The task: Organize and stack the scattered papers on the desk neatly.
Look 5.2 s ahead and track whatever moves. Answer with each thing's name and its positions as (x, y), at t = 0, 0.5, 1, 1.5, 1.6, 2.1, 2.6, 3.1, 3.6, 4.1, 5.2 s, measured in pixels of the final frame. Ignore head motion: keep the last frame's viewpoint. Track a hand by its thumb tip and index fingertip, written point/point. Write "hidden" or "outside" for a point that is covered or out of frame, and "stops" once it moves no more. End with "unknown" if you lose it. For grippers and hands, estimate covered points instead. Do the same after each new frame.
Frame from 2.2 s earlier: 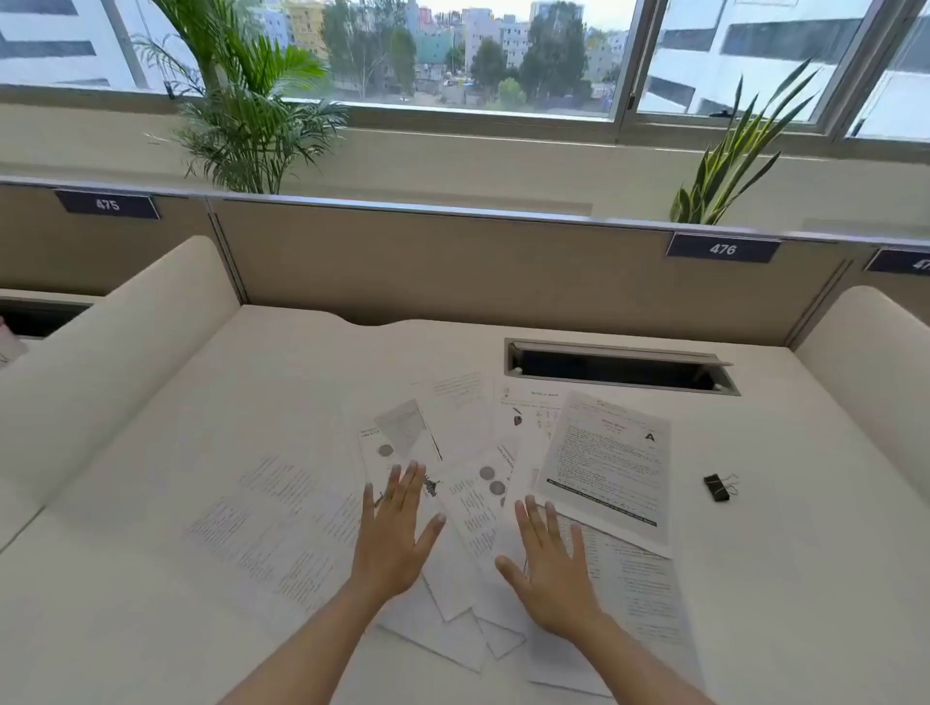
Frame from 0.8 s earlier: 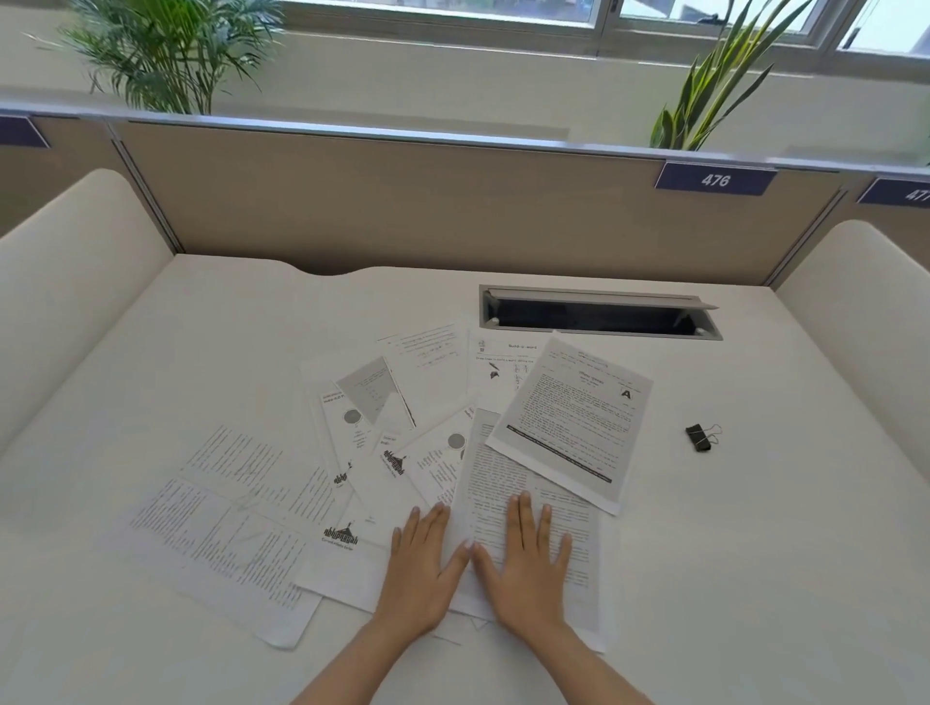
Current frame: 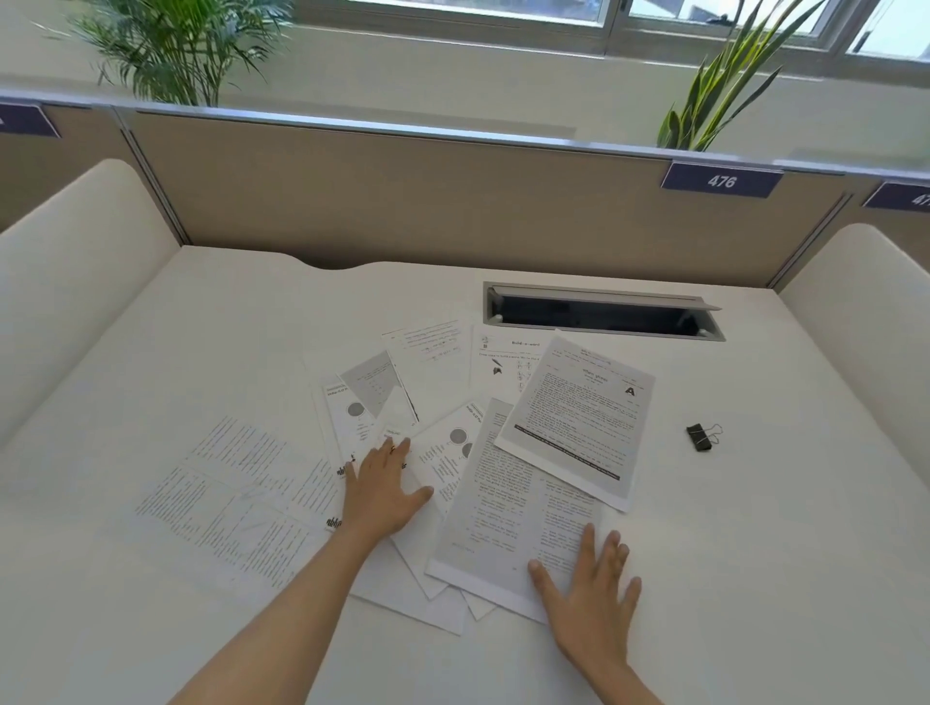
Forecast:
printed sheet marked A: (578, 417) (558, 412) (550, 408) (555, 404) (555, 404) (552, 406) (538, 409) (517, 409) (415, 471) (422, 477) (441, 472)
two-column text sheet: (516, 516) (465, 501) (453, 493) (428, 490) (412, 480) (410, 489) (412, 496) (413, 498) (399, 582) hidden hidden
academy sheet with four coins: (448, 462) (406, 457) (396, 436) hidden hidden hidden hidden hidden hidden hidden hidden
picture worksheet: (506, 360) (506, 360) (506, 360) (506, 360) (506, 360) (506, 360) (506, 360) (506, 360) (506, 360) (506, 360) (526, 486)
left hand: (431, 481)/(402, 434) (409, 464)/(377, 434) (411, 499)/(393, 482) (371, 498)/(365, 491) (353, 497)/(345, 492) (353, 520)/(344, 513) (355, 530)/(340, 515) (356, 534)/(339, 515) (313, 490)/(358, 495) (374, 525)/(359, 497) (399, 517)/(379, 485)
right hand: (537, 558)/(598, 523) (500, 559)/(550, 517) (501, 542)/(529, 500) (528, 499)/(535, 469) (533, 503)/(544, 480) (511, 476)/(535, 435) (508, 471)/(521, 432) (506, 481)/(500, 432) (464, 534)/(426, 518) (489, 489)/(497, 452) (544, 543)/(545, 512)

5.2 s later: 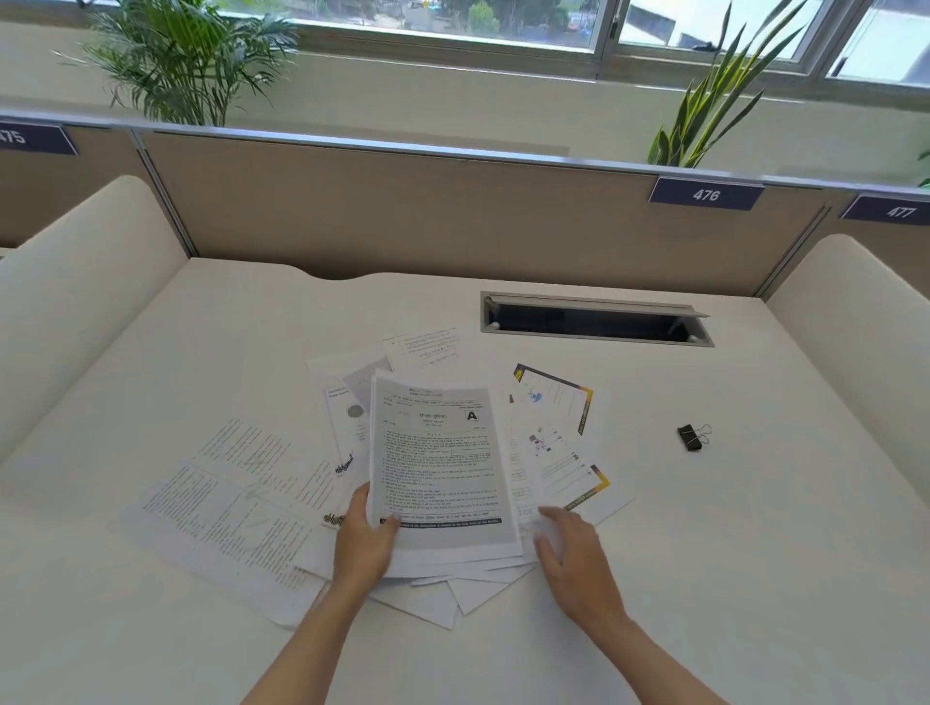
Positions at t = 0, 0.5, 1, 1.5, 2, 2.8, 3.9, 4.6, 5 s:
printed sheet marked A: (440, 468) (465, 461) (479, 466) (503, 466) (488, 477) (517, 475) hidden hidden hidden
academy sheet with four coins: hidden (380, 485) (380, 485) (388, 489) (343, 450) (425, 494) (434, 498) (412, 503) (399, 512)
question sheet with diagram: (240, 512) (240, 512) (240, 512) (240, 512) (240, 512) (240, 512) (261, 527) (310, 615) hidden
left hand: (399, 512)/(380, 483) (454, 540)/(392, 478) (408, 498)/(362, 475) (360, 515)/(329, 504) (276, 467)/(284, 480) (356, 514)/(347, 493) (306, 549)/(206, 529) (352, 508)/(305, 469) (383, 531)/(296, 512)
right hand: (539, 536)/(541, 508) (511, 523)/(556, 483) (554, 501)/(547, 489) (571, 522)/(569, 504) (560, 526)/(559, 507) (528, 525)/(524, 509) (501, 533)/(524, 486) (483, 534)/(494, 485) (473, 544)/(477, 510)

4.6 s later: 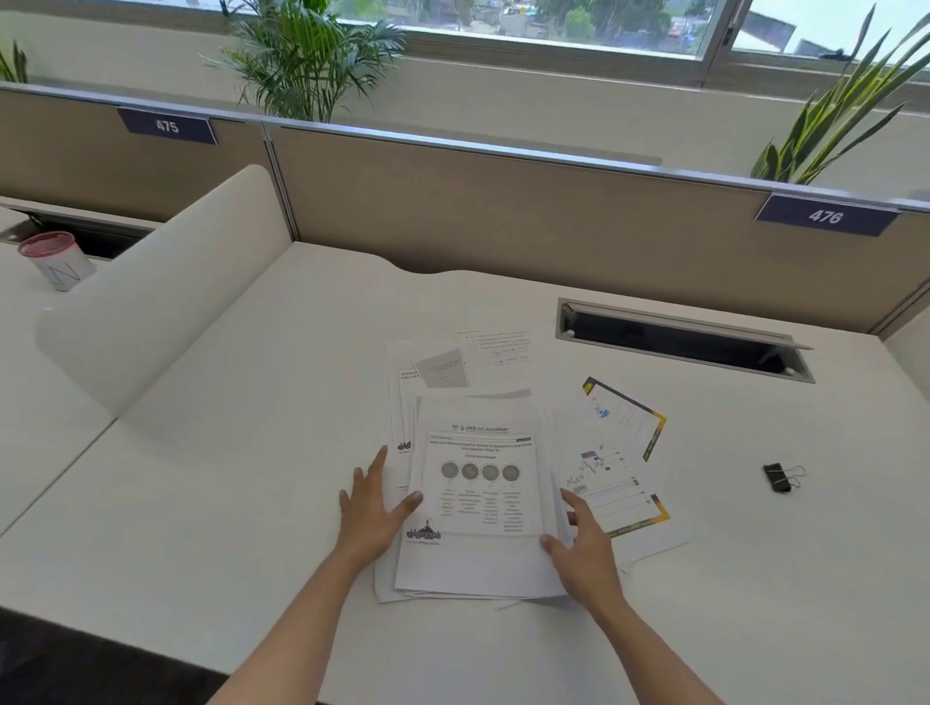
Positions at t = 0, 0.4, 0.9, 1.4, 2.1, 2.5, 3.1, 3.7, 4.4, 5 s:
academy sheet with four coins: (480, 494) (465, 501) (470, 500) (463, 493) (456, 493) (507, 492) (575, 507) (573, 495) (576, 465) (590, 452)
question sheet with diagram: (387, 579) hidden hidden hidden hidden (471, 576) (471, 576) (471, 576) (471, 576) (468, 527)
yellow-bordered colorful sheet: (613, 497) (613, 497) (613, 497) (607, 507) (609, 502) (619, 503) (662, 482) hidden hidden hidden
academy sheet with four coins: (404, 404) (404, 404) (404, 404) (404, 404) (404, 404) (404, 404) (404, 404) (404, 404) (404, 404) (449, 413)
left hand: (420, 489)/(380, 446) (445, 516)/(368, 484) (439, 506)/(422, 499) (412, 500)/(399, 483) (402, 503)/(384, 482) (457, 483)/(449, 456) (534, 500)/(513, 449) (520, 463)/(510, 450) (482, 459)/(456, 444) (445, 473)/(421, 436)
right hand: (543, 538)/(559, 492) (532, 545)/(539, 513) (535, 557)/(543, 512) (548, 546)/(562, 505) (600, 526)/(670, 507) (609, 533)/(663, 502) (585, 537)/(659, 506) (599, 526)/(659, 506) (633, 515)/(632, 499) (651, 499)/(649, 487)

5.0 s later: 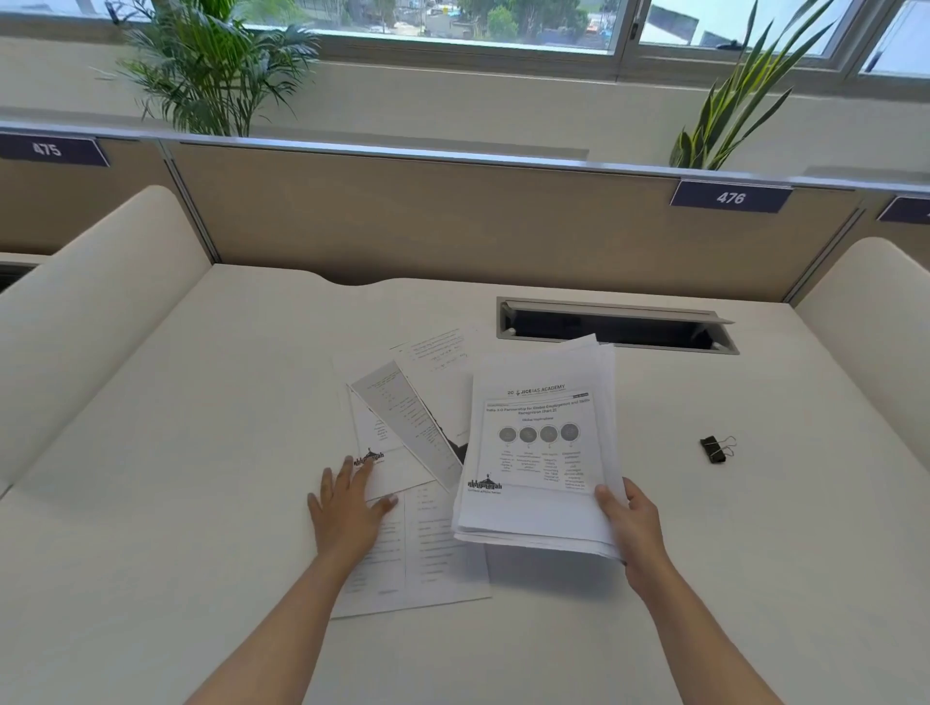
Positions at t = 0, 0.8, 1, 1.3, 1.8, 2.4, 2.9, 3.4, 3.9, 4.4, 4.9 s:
academy sheet with four coins: (536, 451) (481, 430) (457, 431) (436, 444) (454, 459) (451, 455) (448, 456) (456, 436) (458, 408) (461, 418) (475, 427)
question sheet with diagram: (410, 552) (405, 531) (412, 528) (414, 534) (419, 548) (413, 542) (410, 539) (406, 560) stops
yellow-bordered colorful sheet: (562, 406) (562, 406) (554, 412) (538, 434) (545, 464) (532, 475) stops
academy sheet with four coins: (378, 436) (371, 427) (358, 416) (339, 406) (360, 399) (364, 426) stops
left hand: (393, 492)/(365, 457) (407, 567)/(370, 450) (406, 568)/(373, 454) (413, 558)/(347, 454) (418, 559)/(366, 452) (424, 519)/(371, 458) (422, 520)/(371, 459) (411, 462)/(359, 435) (413, 391)/(415, 381) (403, 397)/(404, 401) (404, 435)/(410, 426)
right hand: (598, 490)/(595, 477) (534, 433)/(538, 424) (510, 443)/(520, 413) (497, 461)/(498, 435) (517, 479)/(525, 459) (477, 465)/(516, 438) (482, 466)/(493, 451) (499, 440)/(500, 433) (517, 409)/(506, 398) (533, 418)/(523, 399) (546, 450)/(535, 430)

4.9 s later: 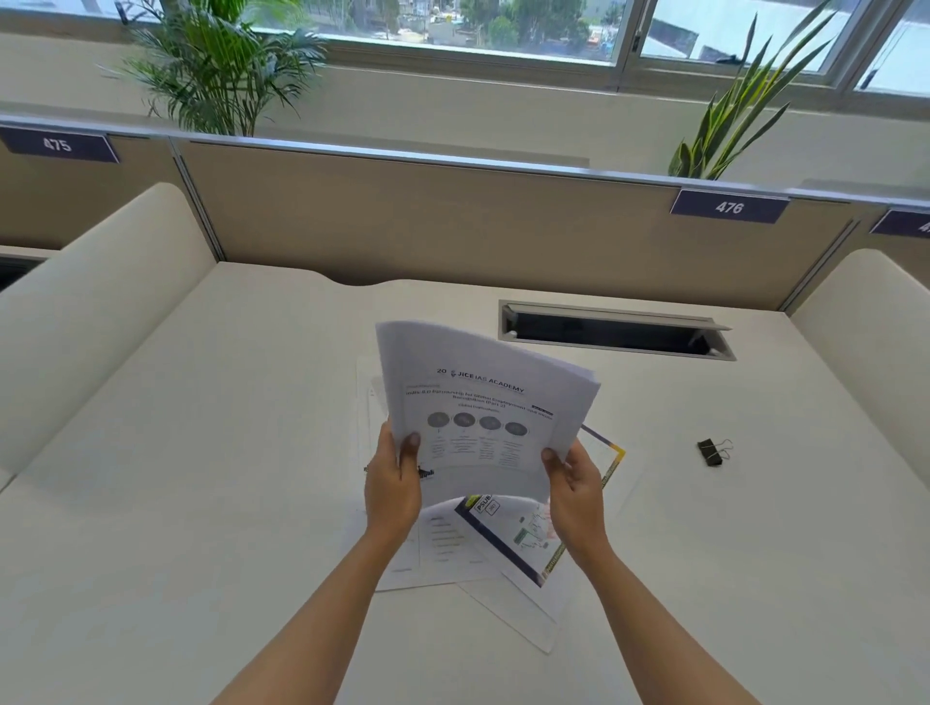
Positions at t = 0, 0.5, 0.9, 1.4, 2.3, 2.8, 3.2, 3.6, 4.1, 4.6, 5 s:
academy sheet with four coins: (480, 424) (564, 461) (579, 496) (556, 497) (554, 483) (637, 422) (691, 358) (593, 397) (495, 455) (453, 463) (439, 468)
question sheet with diagram: (433, 547) (433, 547) (433, 547) (433, 547) (433, 547) (433, 547) (433, 547) (433, 547) (393, 572) (365, 557) hidden
handwritten sheet with dark band: (426, 320) (426, 320) (426, 320) (426, 320) (454, 406) (466, 418) (485, 448) (458, 475) hidden hidden hidden
academy sheet with four coins: (376, 418) (376, 418) (376, 418) (376, 418) (376, 418) (376, 418) (376, 418) (376, 418) (377, 456) (357, 445) hidden
gray printed sheet: (389, 384) (389, 384) (389, 384) (389, 384) (389, 384) (389, 384) (389, 384) (389, 384) (389, 384) (373, 394) (353, 396)
left hand: (410, 431)/(415, 423) (484, 453)/(457, 436) (506, 513)/(447, 467) (498, 522)/(465, 486) (462, 535)/(440, 439) (452, 537)/(443, 464) (452, 536)/(459, 500) (443, 514)/(448, 501) (415, 549)/(366, 471) (393, 538)/(351, 463) (372, 450)/(339, 448)
right hand: (549, 448)/(538, 429) (619, 497)/(618, 488) (638, 529)/(640, 516) (580, 518)/(619, 514) (595, 506)/(601, 487) (674, 460)/(682, 443) (707, 418)/(724, 403) (620, 431)/(631, 419) (536, 459)/(537, 446) (492, 490)/(526, 442) (475, 496)/(510, 440)

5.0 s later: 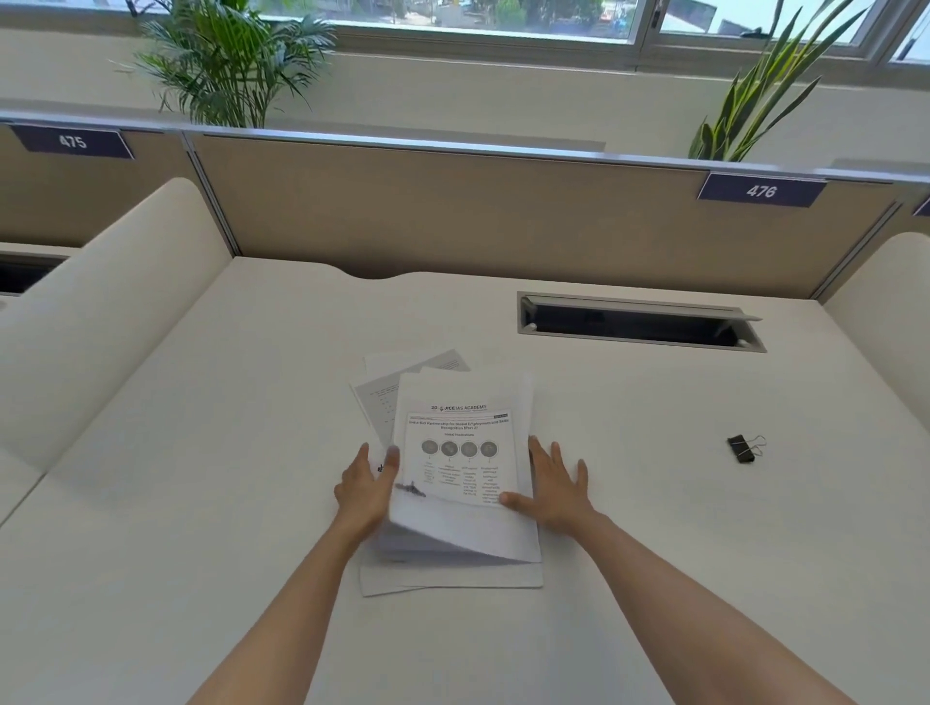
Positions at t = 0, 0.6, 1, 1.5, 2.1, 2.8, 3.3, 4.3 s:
academy sheet with four coins: (461, 465) (457, 471) (457, 472) (453, 478) (470, 429) (499, 405) (498, 414) (508, 429)
gray printed sheet: (381, 400) (374, 406) (374, 400) (366, 409) (371, 377) (439, 326) (456, 312) hidden
left hand: (394, 448)/(360, 445) (424, 482)/(364, 478) (410, 470)/(377, 475) (413, 468)/(398, 456) (421, 433)/(414, 418) (440, 410)/(435, 393) (446, 409)/(448, 400) (468, 367)/(456, 361)
right hand: (498, 493)/(532, 437) (497, 494)/(528, 435) (497, 495)/(527, 435) (495, 485)/(526, 442) (531, 426)/(530, 413) (573, 398)/(570, 379) (582, 406)/(571, 392) (602, 389)/(588, 387)

